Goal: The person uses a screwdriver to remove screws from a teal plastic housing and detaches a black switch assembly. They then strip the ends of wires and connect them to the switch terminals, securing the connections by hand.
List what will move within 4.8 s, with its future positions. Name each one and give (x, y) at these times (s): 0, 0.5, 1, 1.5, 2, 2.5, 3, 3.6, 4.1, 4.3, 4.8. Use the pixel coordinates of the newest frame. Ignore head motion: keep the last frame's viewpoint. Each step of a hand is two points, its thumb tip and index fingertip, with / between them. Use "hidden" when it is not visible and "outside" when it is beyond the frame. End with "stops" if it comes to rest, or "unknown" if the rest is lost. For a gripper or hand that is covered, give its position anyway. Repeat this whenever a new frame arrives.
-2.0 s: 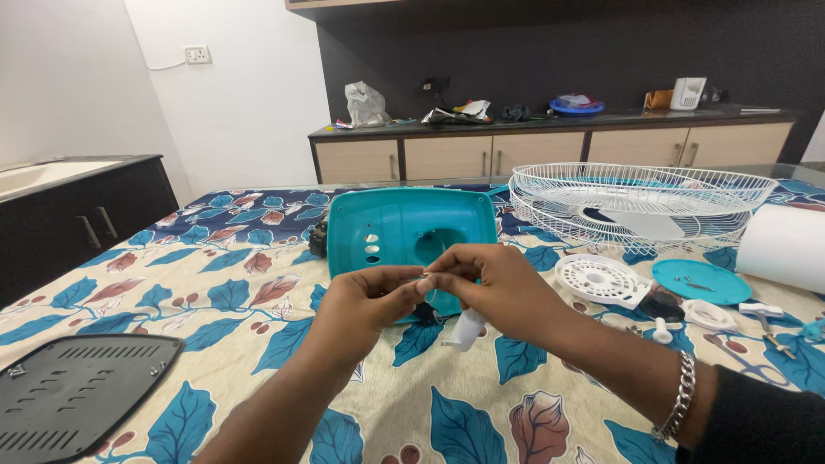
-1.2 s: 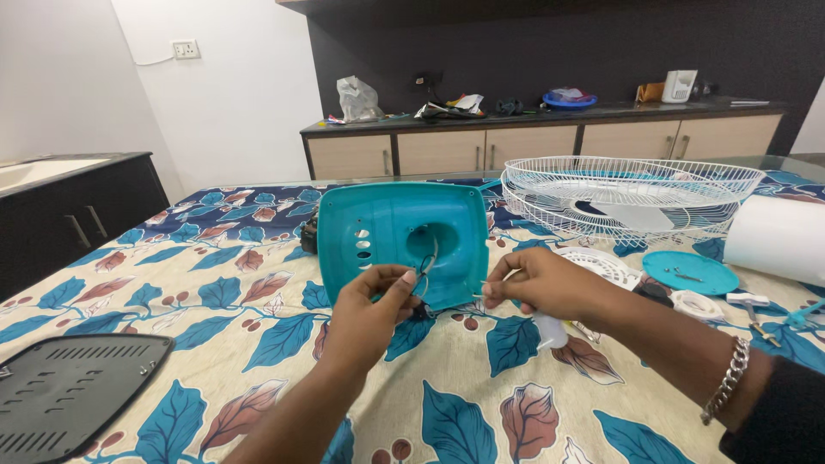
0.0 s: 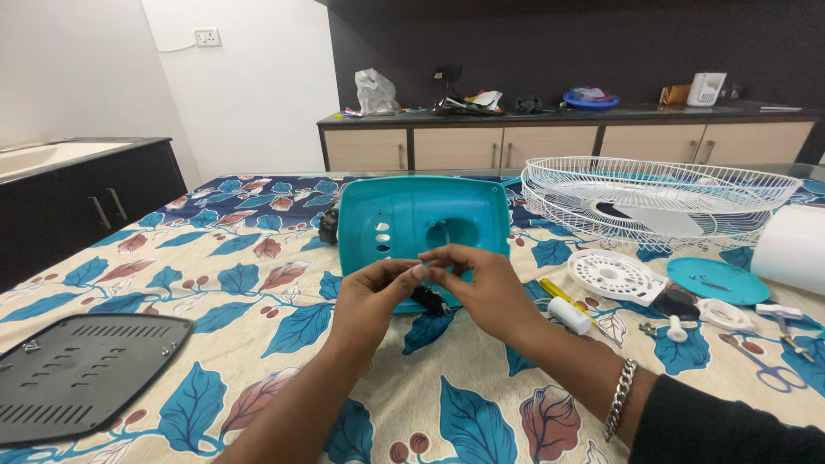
grey cable with thin wires: (443, 242) (444, 258) stops
left hand: (417, 272)/(424, 269) (391, 265)/(398, 263) (422, 289)/(427, 282) (407, 275)/(423, 307) (429, 285)/(430, 300) (422, 278)/(421, 305) (430, 289)/(428, 296) (427, 278)/(439, 305) (430, 303)/(424, 288) (414, 263)/(432, 309) (420, 299)/(423, 294)
right hand: (428, 274)/(422, 260) (447, 265)/(443, 264) (438, 292)/(431, 283) (447, 293)/(438, 282) (445, 292)/(434, 280) (447, 288)/(443, 279) (445, 291)/(439, 282) (448, 292)/(442, 281) (445, 287)/(443, 280) (448, 290)/(444, 280) (447, 295)/(441, 286)

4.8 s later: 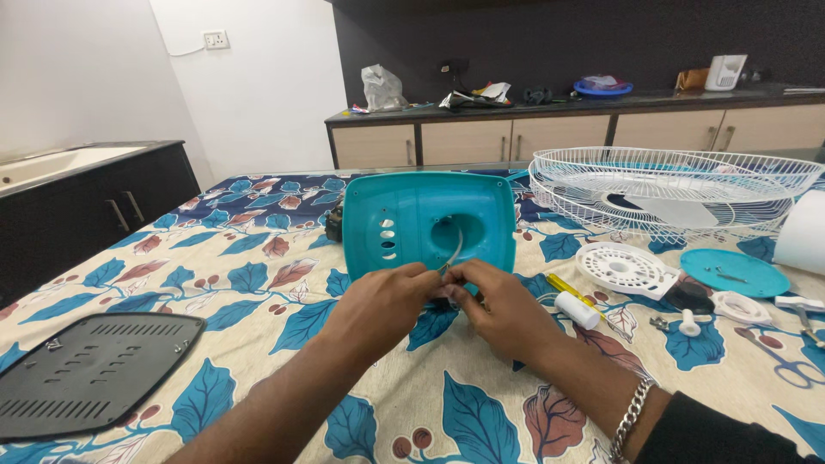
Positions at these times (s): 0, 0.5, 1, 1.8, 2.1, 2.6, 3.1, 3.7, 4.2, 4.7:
black switch assembly: (437, 303) (420, 284) (440, 302) (439, 302) (435, 296) (434, 294) (432, 292) (436, 302) (412, 278) (437, 297)
left hand: (427, 296)/(430, 291) (422, 278)/(438, 306) (432, 290)/(427, 289) (428, 291)/(426, 291) (412, 257)/(429, 297) (436, 282)/(444, 295) (421, 269)/(443, 302) (429, 292)/(417, 293) (429, 281)/(440, 298) (421, 267)/(417, 298)

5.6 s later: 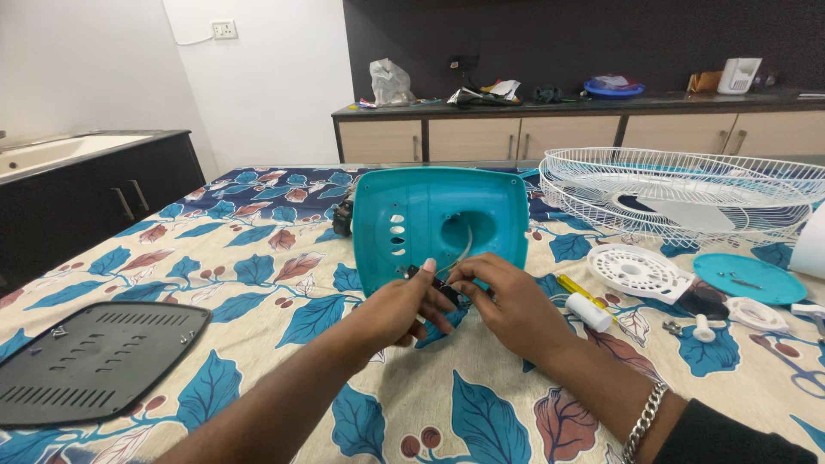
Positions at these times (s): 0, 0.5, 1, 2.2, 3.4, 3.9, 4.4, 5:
black switch assembly: (437, 285) (447, 300) (424, 278) (420, 278) (447, 297) (423, 277) (432, 285) (444, 296)
left hand: (435, 272)/(446, 313) (441, 286)/(440, 304) (435, 279)/(455, 306) (442, 283)/(454, 302) (435, 286)/(425, 297) (437, 286)/(445, 300) (425, 283)/(447, 314) (438, 305)/(426, 300)

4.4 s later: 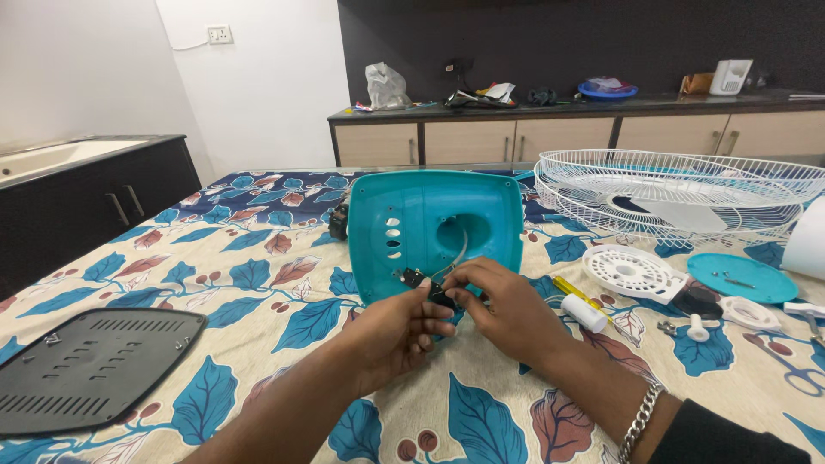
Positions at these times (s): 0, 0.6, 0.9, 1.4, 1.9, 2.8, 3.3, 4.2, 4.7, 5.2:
black switch assembly: (428, 286) (440, 297) (431, 286) (440, 298) (436, 295) (436, 295) (436, 295) (436, 295) (432, 292) (429, 287)
grey cable with thin wires: (459, 256) (458, 257) (461, 255) (461, 248) (444, 269) (440, 270) (444, 276) (452, 263) stops
left hand: (422, 284)/(443, 314) (434, 306)/(422, 301) (421, 277)/(447, 311) (431, 287)/(431, 284) (417, 242)/(429, 265) (406, 244)/(425, 268) (422, 259)/(409, 262) (303, 166)/(364, 198) (356, 236)/(329, 213) (370, 274)/(369, 253)
right hand: (457, 295)/(451, 287) (453, 295)/(449, 286) (457, 293)/(451, 282) (447, 286)/(448, 281) (434, 257)/(430, 244) (435, 256)/(428, 249) (435, 258)/(428, 256) (381, 390)/(358, 372) (449, 303)/(479, 269) (441, 297)/(465, 276)

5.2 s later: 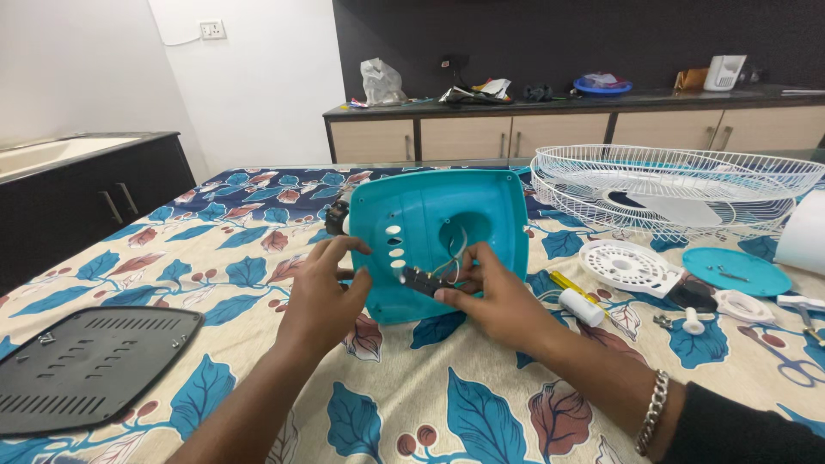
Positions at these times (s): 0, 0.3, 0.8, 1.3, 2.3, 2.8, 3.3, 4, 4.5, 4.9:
black switch assembly: (427, 284) (436, 235) (423, 254) (408, 256) (407, 277) (413, 277) (416, 278) (407, 280) (423, 299) (421, 302)
grey cable with thin wires: (455, 258) (462, 241) (454, 263) (446, 255) (451, 259) (451, 269) (457, 265) (451, 265) (456, 268) (458, 266)
left hand: (367, 271)/(365, 249) (370, 241)/(347, 222) (364, 246)/(355, 223) (411, 259)/(392, 239) (419, 284)/(394, 250) (422, 292)/(414, 258) (422, 292)/(419, 261) (417, 290)/(398, 273) (421, 297)/(401, 279) (425, 312)/(401, 289)
right hand: (439, 293)/(463, 272) (447, 249)/(467, 250) (426, 278)/(455, 258) (427, 283)/(461, 261) (465, 248)/(457, 247) (477, 251)/(443, 254) (438, 282)/(437, 270) (454, 261)/(456, 255) (467, 250)/(462, 251) (464, 253)/(459, 253)

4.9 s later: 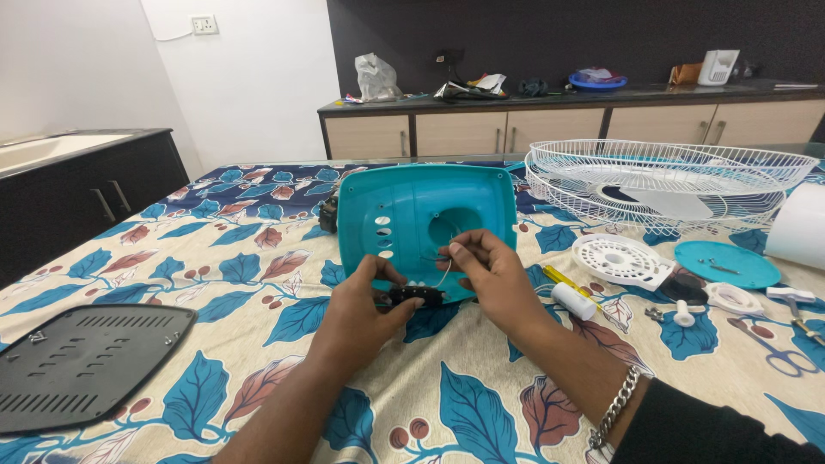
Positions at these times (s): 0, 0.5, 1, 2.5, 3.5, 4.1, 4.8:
black switch assembly: (414, 296) (407, 278) (409, 275) (414, 279) (423, 299) stops
left hand: (418, 306)/(394, 283) (410, 288)/(388, 267) (414, 286)/(390, 266) (416, 285)/(384, 268) (417, 287)/(410, 260) (422, 280)/(420, 272) (417, 280)/(413, 275)
right hand: (457, 248)/(452, 248) (434, 278)/(434, 262) (439, 271)/(439, 262) (442, 270)/(442, 253) (437, 282)/(430, 274) (435, 275)/(431, 272) (431, 278)/(432, 272)

